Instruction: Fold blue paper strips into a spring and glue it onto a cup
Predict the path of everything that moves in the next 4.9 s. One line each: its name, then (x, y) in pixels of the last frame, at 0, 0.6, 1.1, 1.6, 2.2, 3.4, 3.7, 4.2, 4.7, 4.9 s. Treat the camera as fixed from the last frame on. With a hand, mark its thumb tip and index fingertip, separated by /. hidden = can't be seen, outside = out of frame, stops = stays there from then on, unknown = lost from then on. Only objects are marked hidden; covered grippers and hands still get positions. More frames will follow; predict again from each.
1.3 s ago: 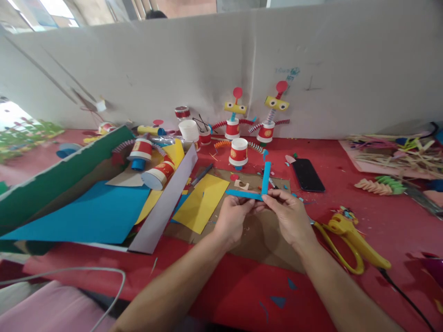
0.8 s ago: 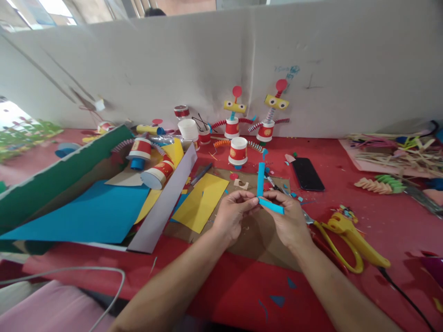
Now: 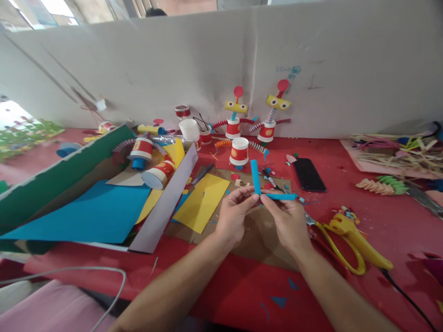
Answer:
left hand: (261, 196)/(257, 189) (262, 198)/(260, 194) (264, 198)/(265, 195) (257, 192)/(259, 195) (263, 198)/(263, 195) (264, 198)/(267, 198) (266, 201)/(268, 198) (266, 199)/(270, 196) (262, 198)/(263, 195) (265, 199)/(265, 196)

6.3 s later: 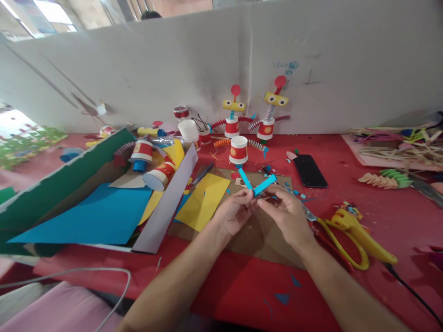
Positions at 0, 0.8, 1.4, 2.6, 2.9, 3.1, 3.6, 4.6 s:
blue paper strip spring: (255, 191) (261, 193) (262, 196) (261, 191) (261, 190) (261, 191) (261, 192) (265, 194)
left hand: (257, 191)/(254, 191) (258, 197)/(261, 196) (261, 199)/(264, 199) (261, 195)/(260, 191) (260, 193)/(257, 191) (261, 194)/(259, 194) stops
right hand: (259, 199)/(257, 192) (259, 200)/(260, 198) (262, 201)/(262, 205) (263, 194)/(258, 190) (262, 194)/(259, 189) (262, 195)/(260, 191) (261, 195)/(261, 192) (262, 198)/(263, 194)

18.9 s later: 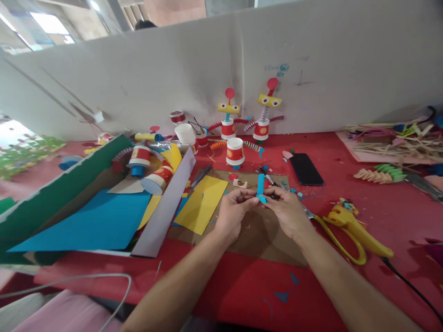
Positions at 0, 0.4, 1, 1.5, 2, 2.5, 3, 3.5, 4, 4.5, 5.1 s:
blue paper strip spring: (261, 193) (257, 194) (254, 190) (249, 190) (254, 199) (253, 193) (254, 189) (256, 190) (254, 191) (251, 192) (251, 193)
left hand: (261, 199)/(256, 194) (259, 198)/(253, 192) (258, 194)/(255, 188) (253, 194)/(249, 185) (258, 206)/(252, 197) (256, 196)/(251, 190) (256, 191)/(254, 187) (256, 194)/(254, 192) (256, 194)/(252, 191) (251, 193)/(248, 192) (250, 195)/(250, 195)
right hand: (258, 196)/(260, 196) (255, 197)/(253, 193) (258, 194)/(254, 188) (253, 202)/(252, 187) (255, 205)/(253, 204) (253, 200)/(252, 195) (255, 194)/(248, 189) (259, 192)/(253, 188) (257, 193)/(252, 192) (255, 197)/(253, 192) (256, 199)/(254, 196)

